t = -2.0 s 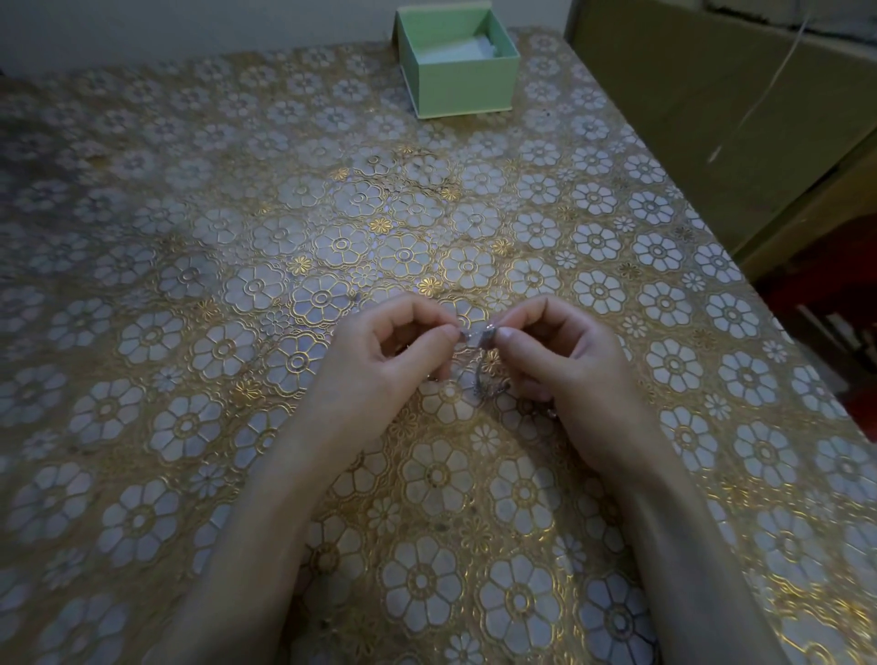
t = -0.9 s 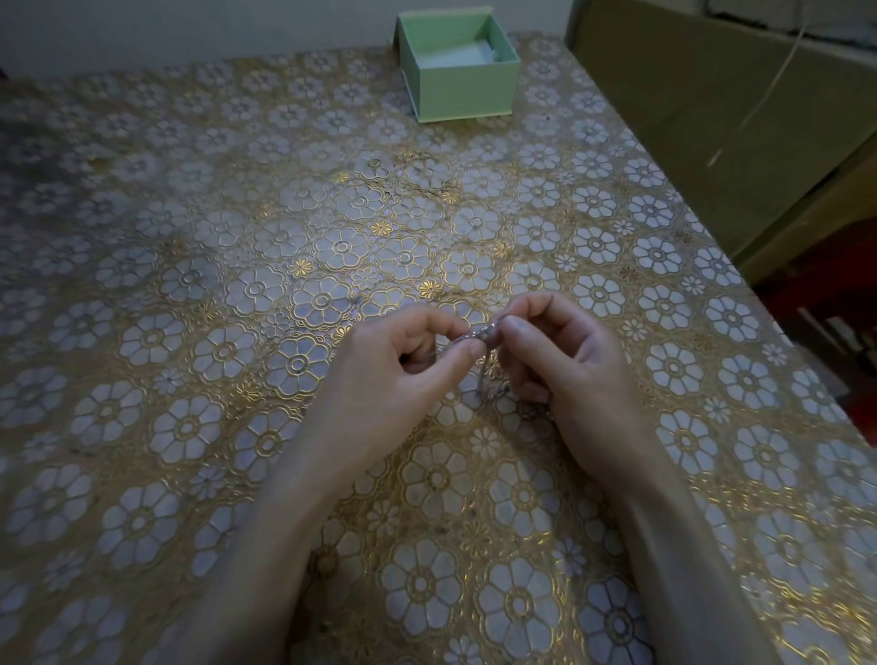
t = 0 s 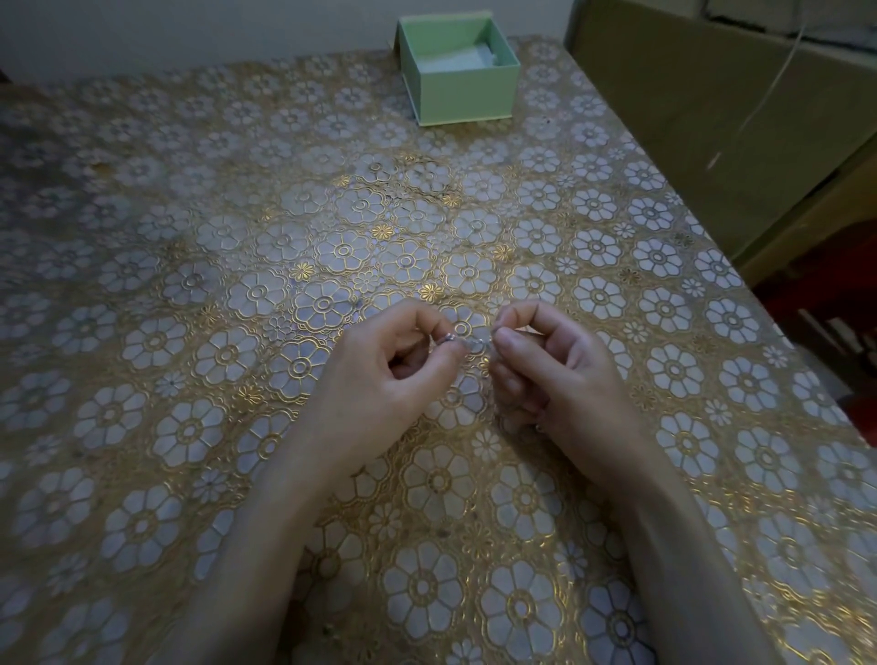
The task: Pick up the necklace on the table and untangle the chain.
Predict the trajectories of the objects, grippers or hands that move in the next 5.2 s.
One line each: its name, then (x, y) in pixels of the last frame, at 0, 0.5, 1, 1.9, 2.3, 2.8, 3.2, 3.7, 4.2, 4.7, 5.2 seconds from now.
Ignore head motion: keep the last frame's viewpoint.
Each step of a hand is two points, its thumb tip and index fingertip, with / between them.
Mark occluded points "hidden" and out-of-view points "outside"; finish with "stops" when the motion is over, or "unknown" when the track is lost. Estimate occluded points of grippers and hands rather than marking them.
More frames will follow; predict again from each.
silver necklace with pendant: (491, 346) (505, 346) (509, 340) (487, 368) (484, 363) (467, 364) (472, 365) (451, 373) (470, 355) (488, 343) (455, 346)
left hand: (465, 345)/(449, 358) (452, 344)/(443, 351) (399, 333)/(405, 339) (488, 363)/(493, 361) (471, 366)/(469, 370) (458, 357)/(460, 364) (463, 358)/(462, 373) (444, 337)/(444, 358) (436, 329)/(433, 347) (446, 337)/(448, 355) (441, 334)/(442, 347)
right hand: (496, 335)/(500, 343) (511, 327)/(513, 334) (516, 321)/(517, 330) (492, 337)/(494, 340) (494, 340)/(494, 345) (477, 369)/(462, 365) (470, 374)/(492, 355) (447, 387)/(463, 381) (474, 355)/(492, 357) (499, 348)/(517, 345) (455, 358)/(469, 361)

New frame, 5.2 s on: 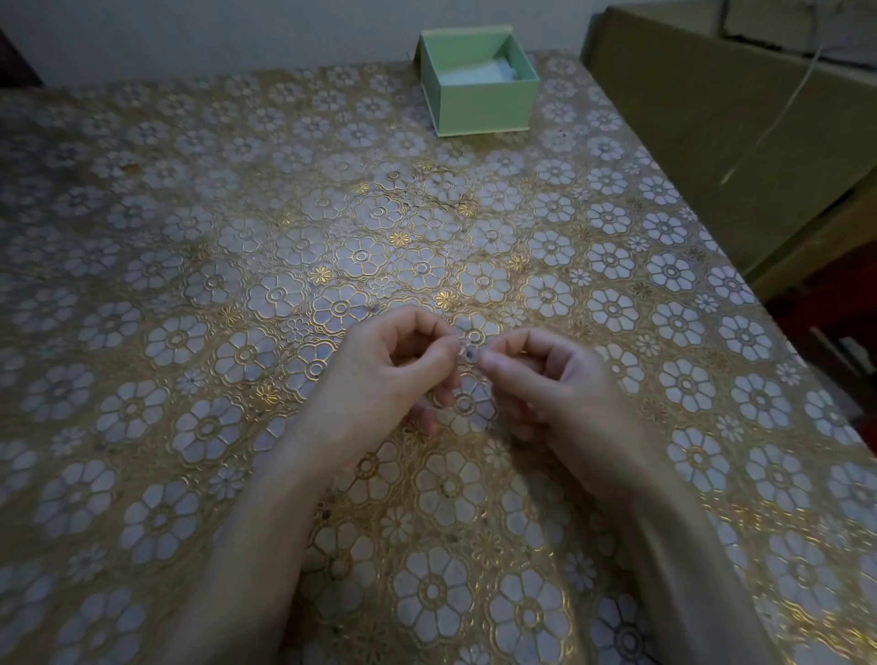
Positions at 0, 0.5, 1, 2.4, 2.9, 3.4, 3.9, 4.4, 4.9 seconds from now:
left hand: (457, 341)/(459, 354) (465, 350)/(466, 360) (463, 349)/(466, 359) (462, 336)/(462, 344) (470, 332)/(462, 343) (460, 338)/(457, 345) (465, 341)/(470, 348) (465, 340)/(471, 351) (466, 332)/(461, 336)
right hand: (472, 365)/(484, 368) (466, 364)/(465, 378) (484, 355)/(491, 376) (485, 341)/(467, 353) (476, 358)/(483, 377) (476, 356)/(479, 367) (471, 361)/(464, 362) (469, 363)/(464, 371) (483, 350)/(473, 360)

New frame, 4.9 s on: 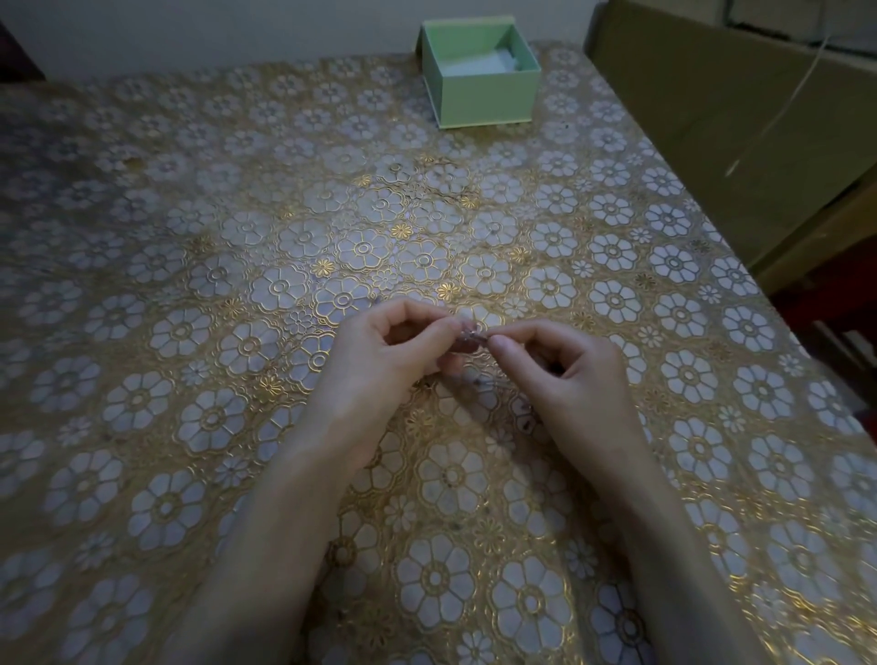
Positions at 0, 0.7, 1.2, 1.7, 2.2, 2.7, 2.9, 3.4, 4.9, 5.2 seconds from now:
silver necklace with pendant: (474, 339) (482, 346) (498, 345) (502, 347) (498, 337) (511, 334) (509, 336) (490, 330) (424, 466) outside
thin silver chain necklace: hidden hidden hidden hidden hidden hidden hidden hidden (413, 457) (337, 646)
left hand: (468, 322)/(463, 326) (469, 333)/(470, 337) (487, 350)/(484, 356) (509, 360)/(505, 371) (472, 336)/(474, 344) (506, 361)/(469, 351) (487, 355)/(471, 357) (496, 361)/(506, 365) (366, 430)/(331, 457) unknown
right hand: (485, 341)/(476, 351) (490, 342)/(487, 344) (494, 332)/(493, 345) (509, 346)/(519, 351) (505, 342)/(503, 338) (524, 330)/(518, 322) (530, 327)/(516, 321) (500, 338)/(497, 329) (436, 480)/(424, 488) outside

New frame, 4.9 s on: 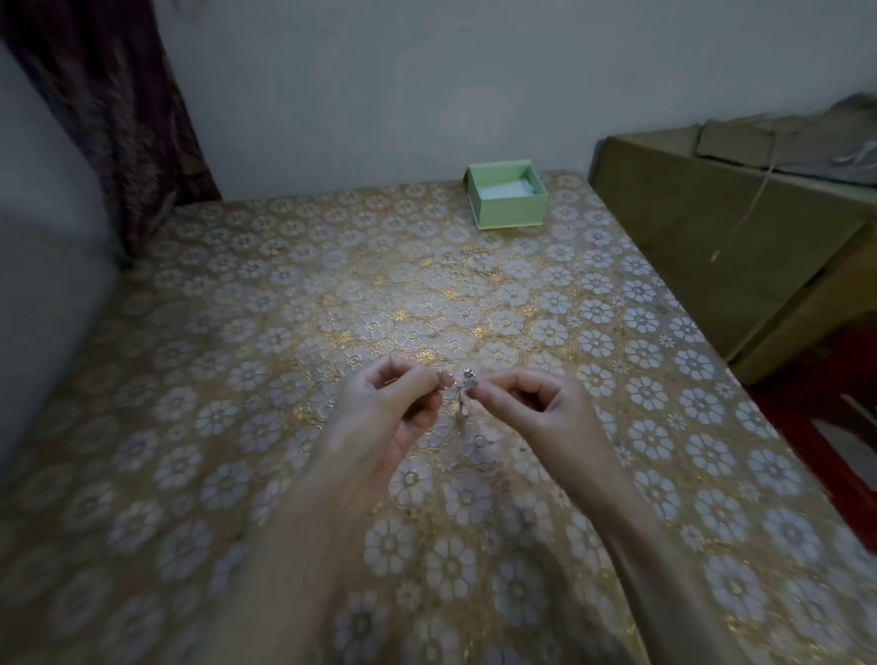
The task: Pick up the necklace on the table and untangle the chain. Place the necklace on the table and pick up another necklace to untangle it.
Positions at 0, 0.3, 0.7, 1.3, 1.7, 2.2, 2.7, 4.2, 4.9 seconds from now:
silver necklace with pendant: (466, 387) (442, 454) (380, 611) outside outside (541, 448) (549, 434) (490, 379) (481, 369)
thin silver chain necklace: (458, 409) (425, 459) (372, 598) outside (315, 649) (392, 488) (420, 413) (429, 432) (429, 432)
left hand: (439, 375)/(427, 376) (404, 438)/(407, 451) (337, 570)/(336, 644) (274, 660)/outside (282, 627)/(282, 655) (360, 419)/(372, 435) (391, 371)/(396, 376) (501, 328)/(511, 325) (490, 329)/(492, 331)
right hand: (471, 388)/(466, 397) (453, 462)/(443, 470) (405, 611)/(388, 583) outside outside (523, 318)/(495, 343) (526, 315)/(510, 332) (520, 301)/(513, 286) (490, 320)/(484, 321)

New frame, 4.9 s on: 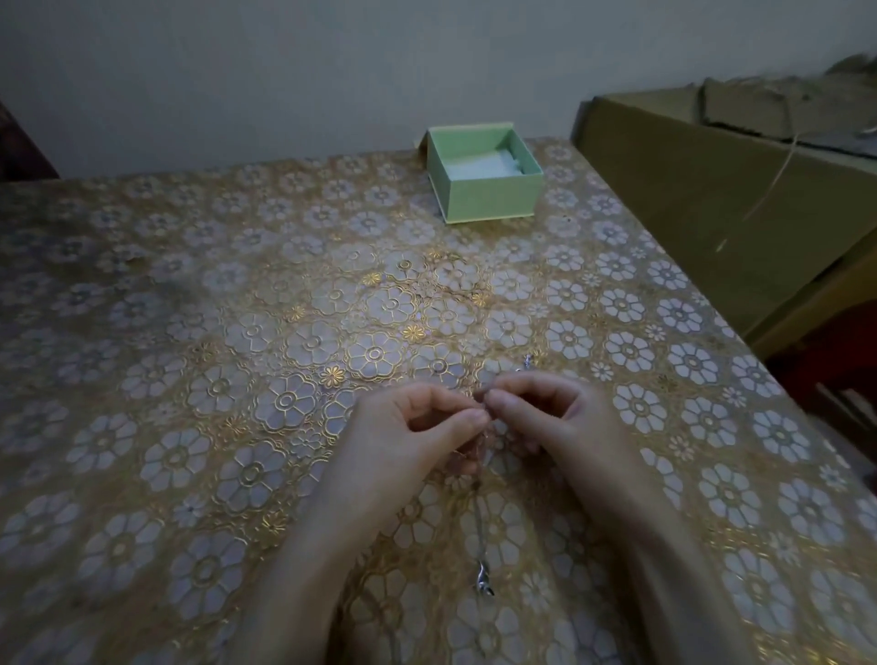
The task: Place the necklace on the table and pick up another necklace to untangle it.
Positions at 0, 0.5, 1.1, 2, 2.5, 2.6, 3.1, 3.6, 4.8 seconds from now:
silver necklace with pendant: (478, 494) (481, 490) (489, 456) (498, 470) (498, 468) (499, 468) (493, 466) (490, 466) (483, 458)
left hand: (487, 415)/(491, 418) (487, 399)/(483, 408) (488, 404)/(492, 387) (488, 389)/(479, 386) (473, 398)/(468, 398) (473, 398)/(468, 399) (470, 401)/(466, 404) (460, 406)/(460, 407) (477, 386)/(467, 399)
right hand: (486, 397)/(476, 401) (496, 379)/(492, 411) (546, 355)/(530, 368) (482, 399)/(478, 395) (488, 397)/(472, 402) (481, 397)/(470, 401) (472, 409)/(473, 408) (482, 406)/(481, 414) (509, 382)/(501, 396)

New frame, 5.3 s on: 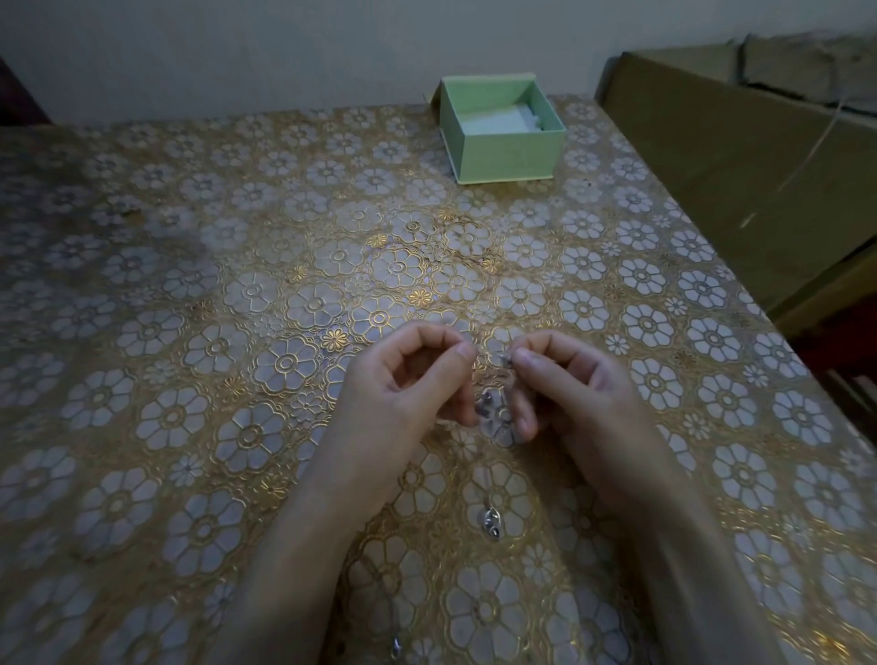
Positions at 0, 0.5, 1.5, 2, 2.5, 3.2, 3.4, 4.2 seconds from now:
silver necklace with pendant: (486, 409) (460, 429) (454, 441) (454, 445) (452, 458) (446, 466) stops
left hand: (491, 348)/(478, 362) (487, 351)/(480, 359) (476, 360)/(475, 363) (484, 380)/(485, 384) (473, 384)/(472, 389) (470, 386)/(472, 392) (464, 375)/(467, 384) (472, 384)/(477, 389)
right hand: (514, 357)/(504, 371) (518, 348)/(509, 356) (484, 374)/(496, 385) (475, 378)/(490, 391) (480, 386)/(484, 395) (495, 392)/(502, 400) (503, 375)/(501, 385) (478, 390)/(476, 394)

